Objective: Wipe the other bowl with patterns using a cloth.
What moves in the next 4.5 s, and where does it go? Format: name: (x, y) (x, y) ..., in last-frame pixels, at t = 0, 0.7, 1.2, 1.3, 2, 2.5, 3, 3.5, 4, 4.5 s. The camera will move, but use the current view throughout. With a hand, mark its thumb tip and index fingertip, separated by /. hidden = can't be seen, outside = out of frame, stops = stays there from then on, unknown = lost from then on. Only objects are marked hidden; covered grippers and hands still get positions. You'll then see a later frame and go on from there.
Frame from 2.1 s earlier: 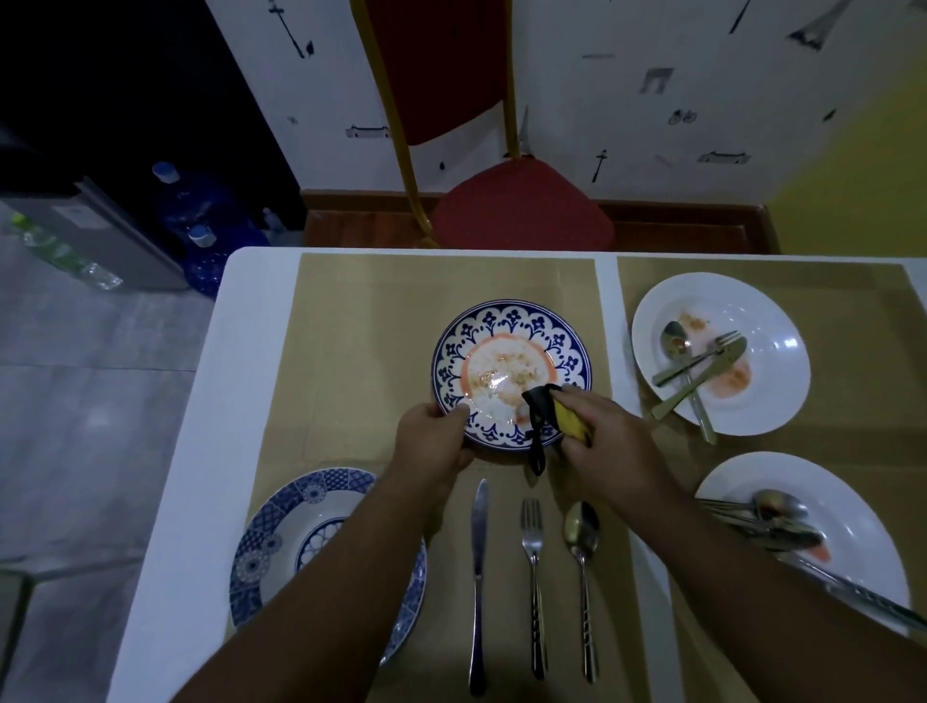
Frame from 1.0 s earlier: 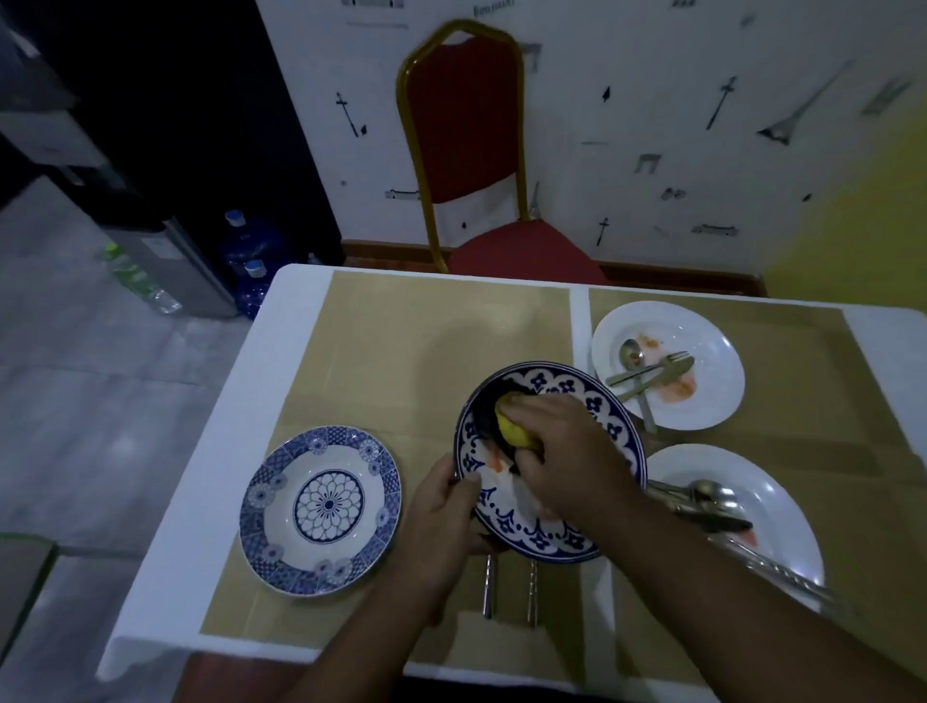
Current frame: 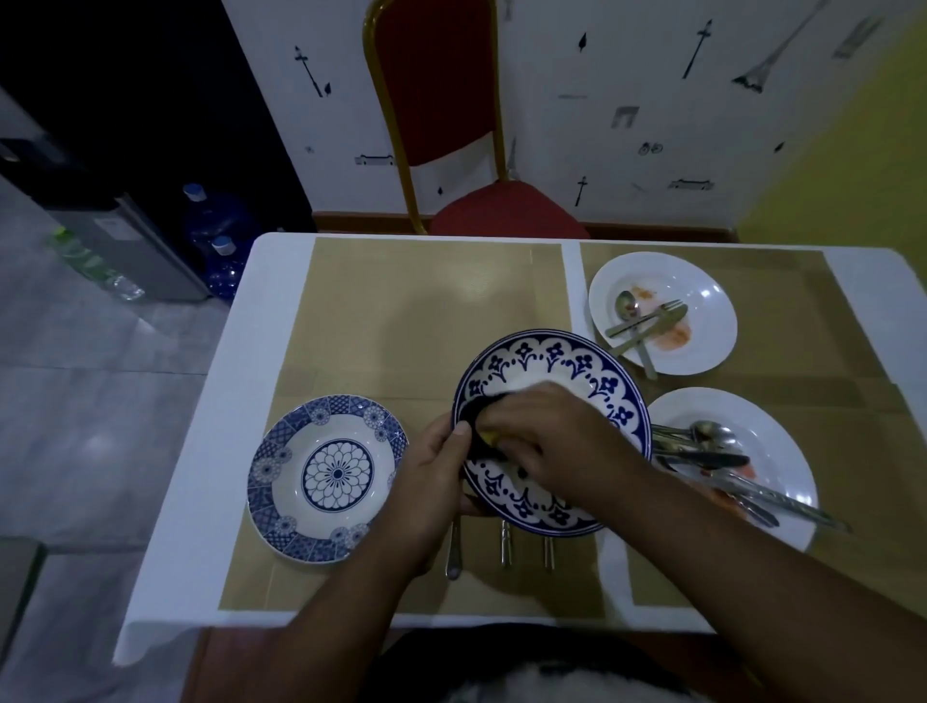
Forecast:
white bowl with navy floral border: (552, 432) (536, 413) (555, 426) (557, 424) (539, 410) (525, 400) (563, 424) (556, 413) (541, 415) (543, 420)
yellow and black cloth: (485, 431) (498, 449) (493, 428) (506, 380) (516, 474) (560, 412) (519, 385) (502, 399) (509, 466) (555, 376)
left hand: (463, 424)/(488, 410) (460, 418)/(483, 413) (470, 425)/(492, 413) (467, 424)/(488, 409) (450, 407)/(474, 402) (449, 407)/(468, 397) (476, 418)/(497, 402) (469, 407)/(491, 398) (458, 415)/(482, 409) (460, 421)/(481, 407)
right hand: (498, 445)/(480, 434) (501, 462)/(485, 442) (495, 437)/(478, 432) (519, 380)/(503, 371) (528, 474)/(501, 462) (564, 412)/(546, 401) (523, 392)/(509, 376) (513, 409)/(499, 391) (510, 473)/(495, 455) (562, 376)/(549, 359)

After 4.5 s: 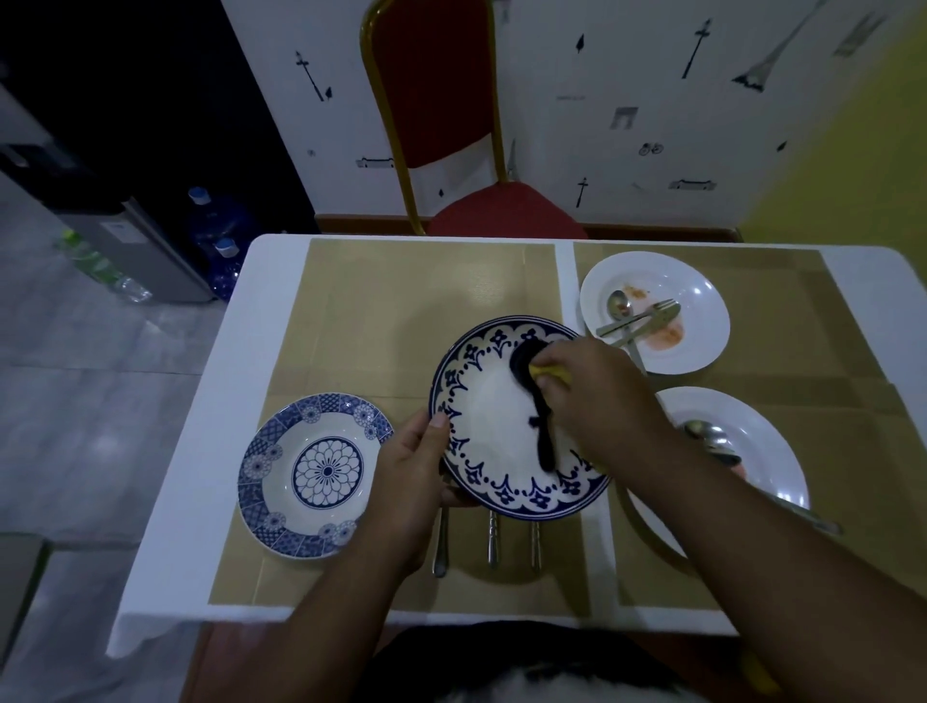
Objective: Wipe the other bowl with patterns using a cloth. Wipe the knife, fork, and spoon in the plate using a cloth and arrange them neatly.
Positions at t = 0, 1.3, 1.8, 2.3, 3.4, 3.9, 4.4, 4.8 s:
white bowl with navy floral border: (524, 417) (384, 311) (362, 305) stops
yellow and black cloth: (537, 374) (384, 320) (371, 312) (369, 316) (748, 446) (760, 465) (747, 469) (719, 460)
silver table knife: (685, 456) (685, 456) (685, 456) (685, 456) (685, 456) (674, 455) (690, 473) (690, 492)
left hand: (441, 417)/(462, 403) (314, 312)/(334, 314) (301, 310)/(321, 311) (334, 326)/(313, 298) (668, 460)/(648, 413) (625, 465)/(634, 453) (655, 477)/(664, 480) (669, 500)/(697, 504)
right hand: (544, 374)/(532, 357) (405, 336)/(381, 307) (392, 325)/(369, 302) (387, 330)/(369, 306) (759, 472)/(741, 423) (766, 492)/(755, 441) (757, 492)/(748, 447) (739, 498)/(722, 451)

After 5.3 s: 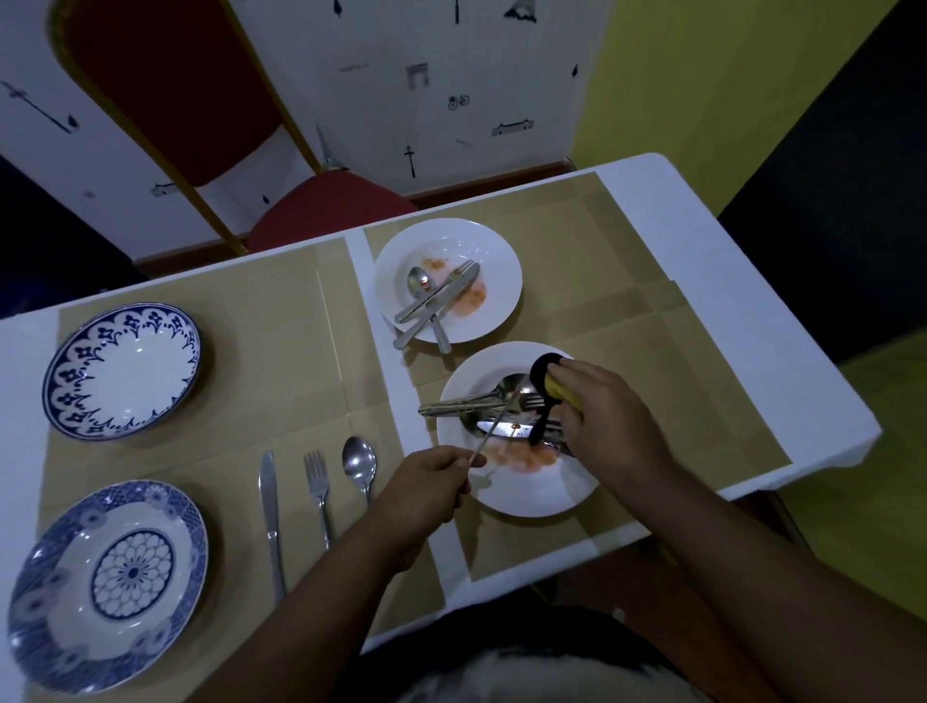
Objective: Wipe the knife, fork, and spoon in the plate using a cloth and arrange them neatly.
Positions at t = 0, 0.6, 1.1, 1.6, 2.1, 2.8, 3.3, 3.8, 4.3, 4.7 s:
yellow and black cloth: (552, 386) (510, 402) (548, 363) (527, 367) (449, 373) (314, 385) (305, 355) (308, 361) (291, 373) (294, 364)
silver table knife: (482, 444) (497, 443) (482, 429) (494, 456) (448, 415) (288, 432) (274, 378) (272, 376) (253, 370) (251, 379)
left hand: (461, 459)/(486, 464) (480, 461)/(504, 459) (463, 451)/(487, 448) (499, 474)/(512, 478) (415, 413)/(442, 411) (283, 408)/(285, 401) (269, 359)/(270, 355) (287, 415)/(277, 371) (263, 412)/(252, 371) (279, 408)/(265, 365)
right hand: (571, 405)/(554, 363) (535, 429)/(515, 403) (573, 390)/(557, 350) (560, 390)/(536, 361) (478, 389)/(450, 349) (341, 396)/(311, 363) (320, 361)/(303, 344) (329, 384)/(307, 353) (312, 393)/(291, 365) (330, 384)/(295, 349)

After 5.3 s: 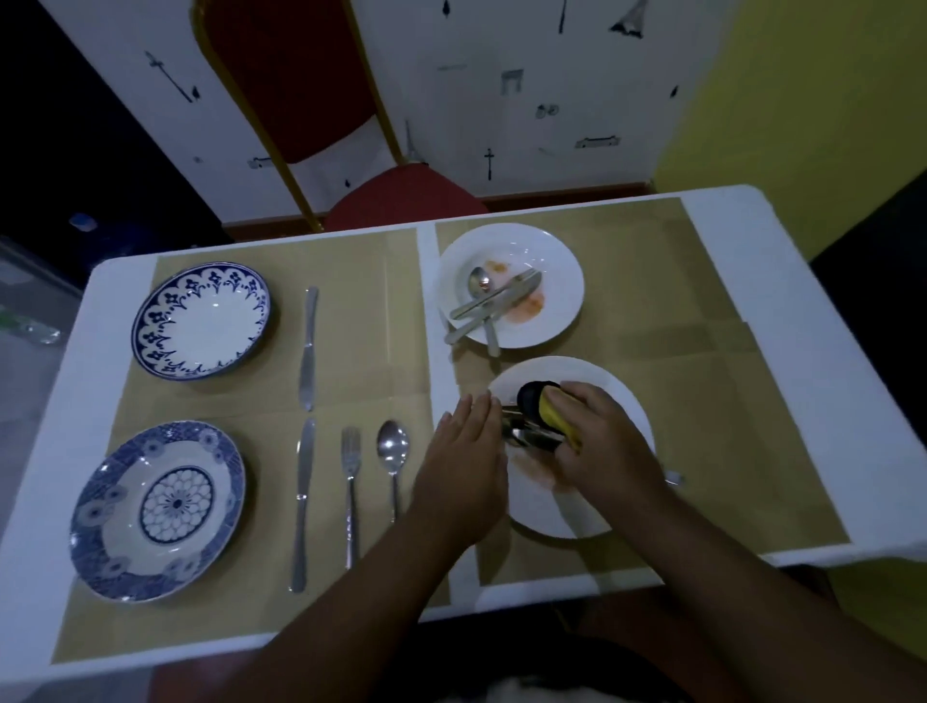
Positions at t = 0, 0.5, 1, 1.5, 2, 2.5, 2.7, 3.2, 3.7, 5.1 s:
yellow and black cloth: (543, 409) (605, 431) (597, 423) (565, 427) (611, 406) (587, 404) (609, 406) (559, 406) (573, 402) (436, 372)
silver fork: hidden (532, 415) (508, 418) (534, 455) (528, 447) (541, 455) (532, 448) (534, 458) (531, 419) (398, 381)
left hand: (500, 443)/(492, 391) (509, 426)/(507, 406) (496, 427)/(493, 429) (525, 464)/(553, 463) (523, 447)/(540, 457) (529, 468)/(553, 467) (522, 451)/(544, 466) (528, 467)/(546, 475) (531, 414)/(545, 432) (397, 383)/(396, 376)
right hand: (572, 446)/(551, 394) (622, 468)/(606, 417) (612, 459)/(595, 403) (587, 461)/(564, 418) (616, 435)/(615, 383) (608, 441)/(591, 391) (627, 434)/(617, 384) (591, 450)/(572, 404) (583, 430)/(576, 381) (455, 395)/(430, 346)

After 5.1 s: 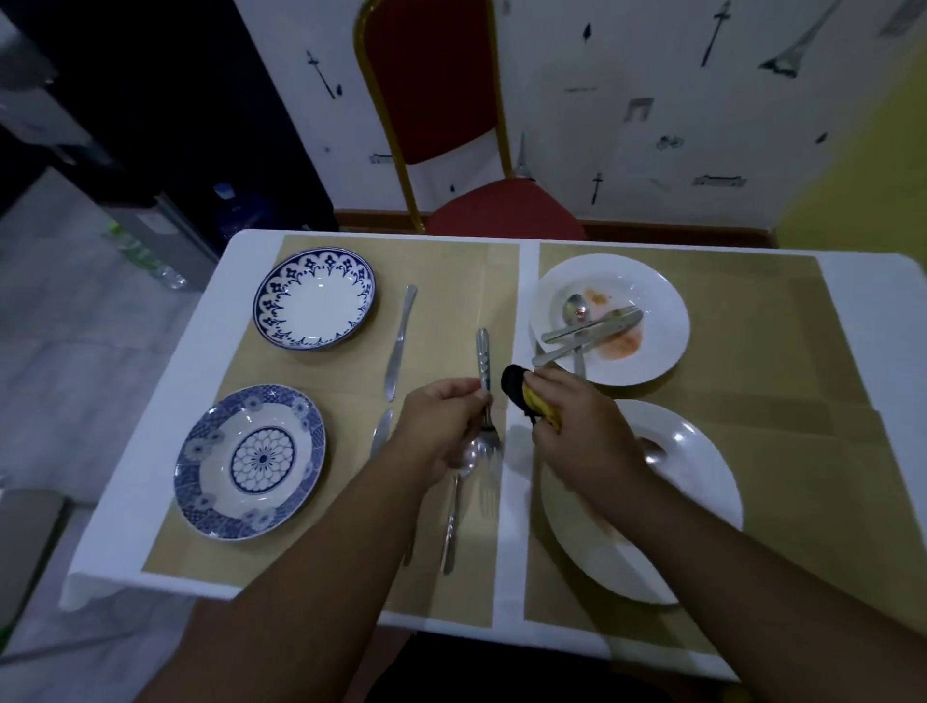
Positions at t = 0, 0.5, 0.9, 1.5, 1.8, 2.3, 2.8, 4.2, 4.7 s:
yellow and black cloth: (529, 396) (474, 349) (466, 353) (473, 372) (546, 413) (687, 495) (672, 491) (647, 479) (640, 475)
silver fork: (485, 394) (452, 360) (455, 358) (445, 336) (439, 343) stops
silver spoon: (643, 448) (643, 448) (643, 448) (643, 448) (643, 448) (643, 448) (604, 448) (607, 488) (607, 498)
left hand: (486, 397)/(486, 390) (440, 338)/(441, 333) (420, 385)/(440, 345) (440, 380)/(441, 341) (513, 430)/(513, 386) (576, 506)/(574, 458) (583, 444)/(574, 431) (605, 499)/(614, 493) (587, 498)/(612, 498)
right hand: (543, 423)/(528, 369) (482, 367)/(476, 332) (475, 384)/(471, 344) (491, 413)/(476, 360) (559, 450)/(554, 391) (701, 549)/(694, 486) (684, 534)/(678, 473) (653, 507)/(639, 451) (647, 497)/(636, 449)

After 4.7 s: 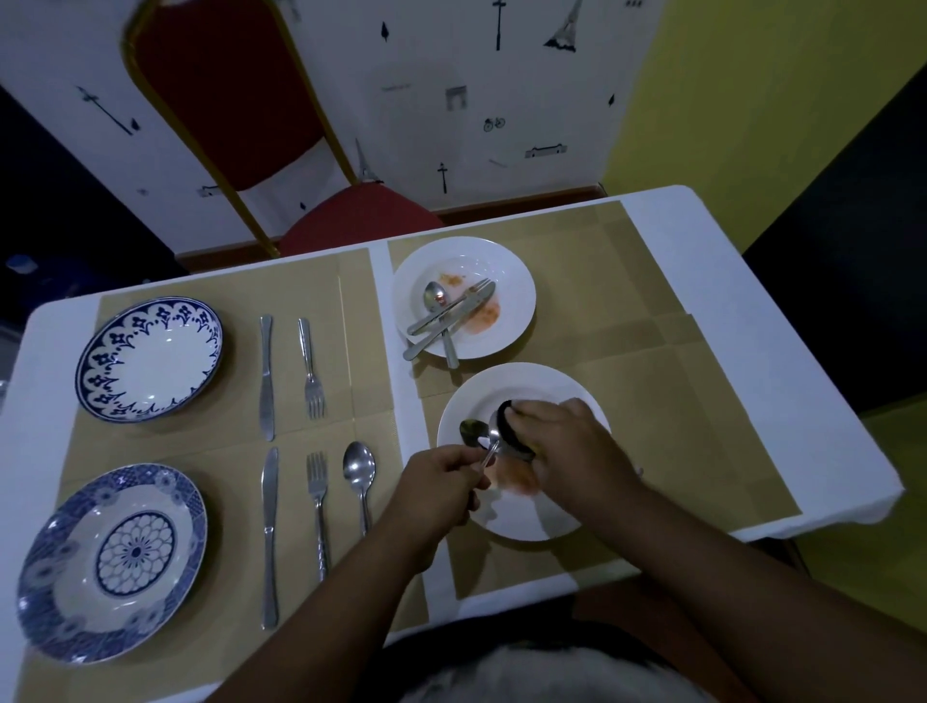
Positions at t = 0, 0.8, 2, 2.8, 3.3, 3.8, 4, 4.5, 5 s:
yellow and black cloth: (513, 429) (508, 434) (451, 430) (396, 399) (378, 388) (384, 388) (390, 390) (432, 412) (594, 439)
silver spoon: (488, 459) (491, 454) (421, 447) (357, 417) (345, 372) (347, 363) stops
left hand: (474, 466)/(495, 458) (486, 465)/(506, 460) (413, 444)/(413, 433) (355, 410)/(359, 408) (338, 364)/(340, 362) (355, 393)/(345, 357) (353, 383)/(347, 348) (398, 414)/(386, 377) (533, 477)/(527, 462)
right hand: (522, 447)/(504, 407) (525, 471)/(508, 438) (473, 456)/(436, 416) (414, 419)/(389, 382) (387, 413)/(379, 376) (396, 419)/(384, 374) (402, 421)/(392, 379) (436, 430)/(432, 382) (598, 466)/(579, 414)

